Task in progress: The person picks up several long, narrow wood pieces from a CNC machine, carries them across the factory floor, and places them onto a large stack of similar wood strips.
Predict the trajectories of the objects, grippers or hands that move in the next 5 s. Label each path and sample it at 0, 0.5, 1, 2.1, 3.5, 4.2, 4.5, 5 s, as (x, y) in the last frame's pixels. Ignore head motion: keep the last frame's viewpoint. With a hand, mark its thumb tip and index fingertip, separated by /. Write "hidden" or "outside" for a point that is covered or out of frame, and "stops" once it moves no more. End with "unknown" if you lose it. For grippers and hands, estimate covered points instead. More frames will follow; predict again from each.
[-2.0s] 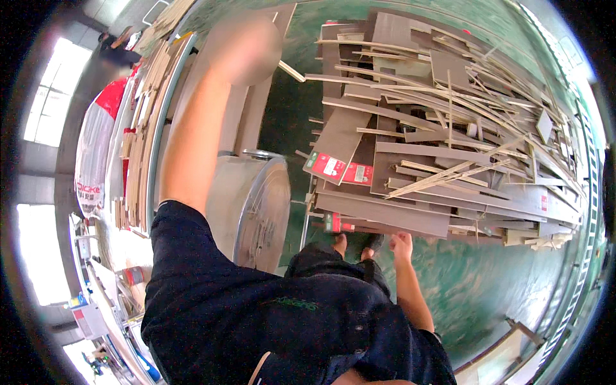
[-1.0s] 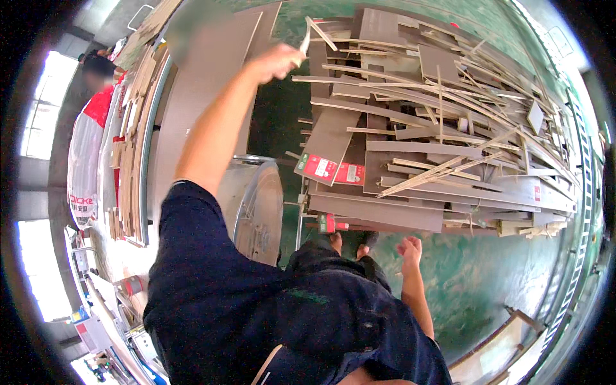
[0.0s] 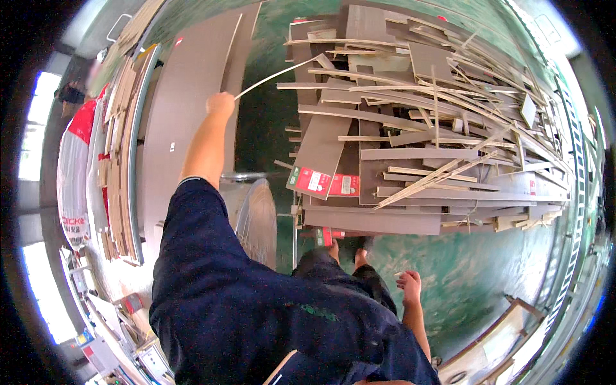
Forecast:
long thin wood strip with bent end: (277, 74) (284, 83) (294, 92) (300, 113) (277, 121) (277, 121) (277, 121) hidden
left hand: (226, 102)/(227, 104) (239, 125)/(238, 128) (260, 146)/(260, 145) (265, 167)/(264, 166) (333, 246)/(324, 245) (347, 321)/(361, 315) (340, 339)/(353, 335) (323, 357)/(332, 353)
right hand: (405, 273)/(406, 272) (403, 311)/(404, 310) (392, 317)/(392, 317) (399, 311)/(399, 310) (412, 281)/(413, 281) (379, 213)/(385, 217) (342, 264)/(345, 263) (305, 290)/(308, 285)

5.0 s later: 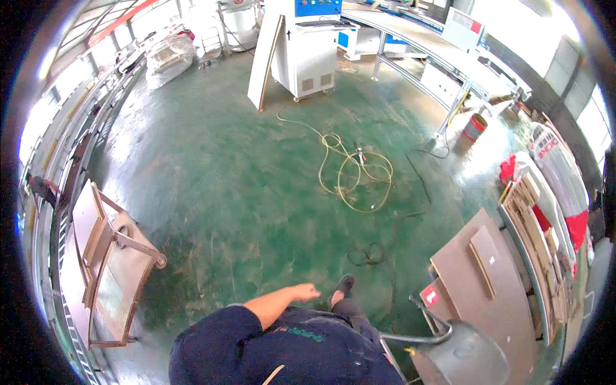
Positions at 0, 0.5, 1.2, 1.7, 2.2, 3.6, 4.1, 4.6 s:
left hand: (319, 296)/(310, 300) (282, 264)/(280, 262) (391, 173)/(387, 175) (427, 153)/(423, 155) (459, 148)/(456, 150) (514, 120)/(512, 121) (505, 118)/(503, 119) (509, 116)/(507, 116)
right hand: (378, 349)/(375, 350) (391, 259)/(392, 262) (436, 273)/(434, 275) (464, 218)/(463, 218) (502, 172)/(502, 173) (523, 166)/(523, 167) (530, 137)/(530, 137) (530, 131)/(530, 131)

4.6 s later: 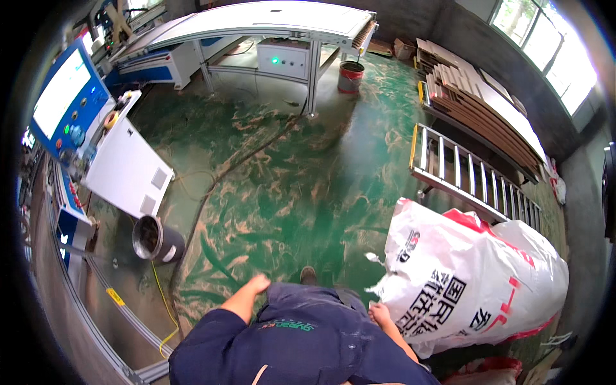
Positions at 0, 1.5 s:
left hand: (276, 284)/(271, 286) (385, 51)/(385, 53)
right hand: (373, 308)/(373, 310) (414, 128)/(413, 129)

